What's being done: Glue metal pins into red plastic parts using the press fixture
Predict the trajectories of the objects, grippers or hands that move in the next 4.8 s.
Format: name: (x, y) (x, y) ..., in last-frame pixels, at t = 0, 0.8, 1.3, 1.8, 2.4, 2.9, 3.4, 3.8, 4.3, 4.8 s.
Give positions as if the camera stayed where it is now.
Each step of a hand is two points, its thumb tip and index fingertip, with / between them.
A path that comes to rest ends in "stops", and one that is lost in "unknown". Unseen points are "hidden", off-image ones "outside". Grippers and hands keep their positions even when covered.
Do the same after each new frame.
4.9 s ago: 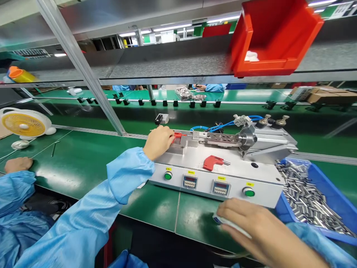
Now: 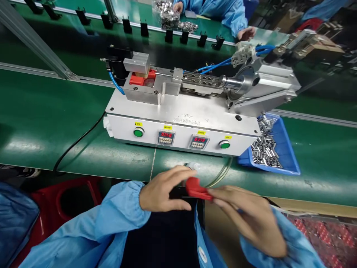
white glue bottle: (192, 167) (185, 164) (174, 172) (177, 173) (177, 174) (177, 175) (185, 163) (189, 170) stops
red plastic part: (196, 189) (155, 172) (153, 166) (155, 167) (155, 167) (156, 168) (156, 166) (154, 171) (156, 171) (156, 173)
left hand: (192, 203)/(196, 175) (156, 166)/(161, 175) (154, 160)/(159, 170) (154, 161)/(159, 171) (156, 164)/(160, 170) (156, 165)/(161, 169) (158, 159)/(159, 166) (157, 167)/(157, 166) (159, 169)/(159, 167) (157, 170)/(159, 168)
right hand: (220, 197)/(210, 192) (182, 167)/(183, 161) (174, 172)/(171, 169) (175, 171)/(173, 169) (174, 172)/(173, 169) (174, 172)/(172, 169) (182, 167)/(185, 162) (201, 176)/(202, 163) (248, 134)/(252, 134) (287, 133)/(279, 133)

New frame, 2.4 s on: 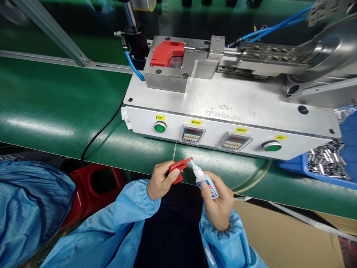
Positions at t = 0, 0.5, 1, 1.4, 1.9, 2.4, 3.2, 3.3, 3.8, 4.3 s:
white glue bottle: (205, 182) (205, 184) (214, 169) (220, 176) stops
red plastic part: (166, 52) (166, 52) (166, 52) (166, 52) (166, 52) (166, 52) (166, 52) (166, 52) (166, 52) (169, 43)
red plastic part: (178, 170) (179, 170) (179, 169) (174, 171) (176, 170) (176, 171) (183, 164) (184, 164) (186, 165) (190, 160)
small metal pin: hidden hidden hidden hidden hidden outside (205, 32) (202, 42) hidden hidden
left hand: (179, 168)/(183, 172) (180, 169)/(184, 171) (182, 163)/(181, 167) (179, 168)/(178, 165) (181, 171)/(180, 166) (179, 170)/(179, 167) (186, 163)/(184, 162) (186, 163)/(184, 163) (186, 165)/(184, 164) (187, 167)/(186, 162)
right hand: (201, 178)/(198, 173) (200, 178)/(197, 174) (209, 172)/(212, 165) (235, 187)/(239, 171) (305, 134)/(312, 133) outside (219, 24)/(216, 33) (212, 33)/(211, 42) (208, 31)/(203, 53) (183, 39)/(176, 46)

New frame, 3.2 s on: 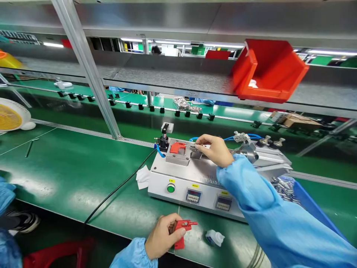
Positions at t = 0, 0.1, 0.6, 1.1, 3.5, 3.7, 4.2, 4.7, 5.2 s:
red plastic part: (177, 147) (177, 147) (177, 147) (176, 145) (203, 174) (203, 174) (203, 174) (203, 174) (210, 172)
red plastic part: (181, 231) (182, 231) (185, 232) (188, 226) (176, 148) stops
left hand: (185, 227)/(182, 229) (185, 226)/(182, 229) (185, 230)/(182, 231) (186, 232)/(184, 227) (180, 153)/(178, 153) (176, 166)/(179, 157) (168, 189)/(174, 186) (171, 187)/(174, 188) (202, 170)/(207, 166)
right hand: (197, 145)/(196, 146) (194, 145)/(194, 147) (192, 143)/(191, 149) (182, 144)/(178, 145) (242, 234)/(238, 234) (251, 239)/(246, 233) (246, 207)/(247, 206) (244, 215)/(247, 214) (231, 220)/(231, 226)

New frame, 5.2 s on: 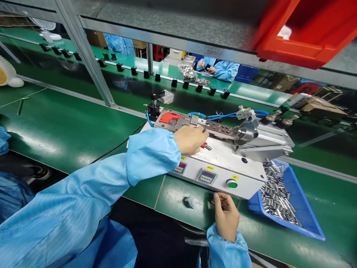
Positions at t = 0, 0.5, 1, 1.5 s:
red plastic part: (203, 145) (158, 182) stops
left hand: (194, 142)/(200, 139) (160, 176)/(166, 175) (159, 177)/(167, 176) (158, 177)/(164, 176)
right hand: (214, 191)/(213, 195) (209, 187)/(210, 191) (207, 185)/(210, 191) (207, 185)/(210, 190)

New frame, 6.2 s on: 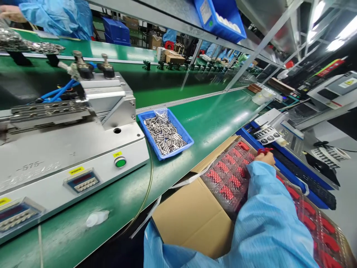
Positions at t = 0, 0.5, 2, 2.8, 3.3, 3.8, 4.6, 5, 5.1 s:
white glue bottle: (98, 218) (98, 218) (96, 204) (89, 207) (84, 209) (88, 200) (80, 212) stops
red plastic part: (220, 169) (133, 209) (23, 252) (21, 254) (21, 254) (28, 253) (40, 254) (32, 258) (34, 254)

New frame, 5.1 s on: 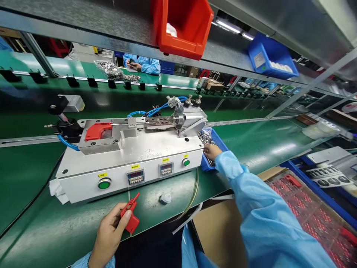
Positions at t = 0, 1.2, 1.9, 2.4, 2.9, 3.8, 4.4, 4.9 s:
red plastic part: (96, 131) (96, 131) (96, 131) (96, 123) (85, 98) (147, 144) stops
red plastic part: (130, 216) (133, 207) (132, 206) (130, 206) (119, 199) (109, 117) (98, 123) (98, 123)
small metal pin: hidden (140, 127) (118, 115) hidden hidden hidden hidden hidden
left hand: (131, 208)/(132, 209) (133, 199)/(135, 206) (132, 200)/(133, 205) (128, 199)/(132, 202) (123, 197)/(124, 191) (104, 117)/(105, 115) (103, 159)/(105, 162) (102, 173)/(106, 174)
right hand: (200, 150)/(202, 149) (135, 126)/(145, 129) (121, 114)/(122, 120) (107, 117)/(104, 118) (101, 100)/(100, 103) (183, 172)/(178, 164) (185, 160)/(184, 153) (183, 156)/(187, 154)

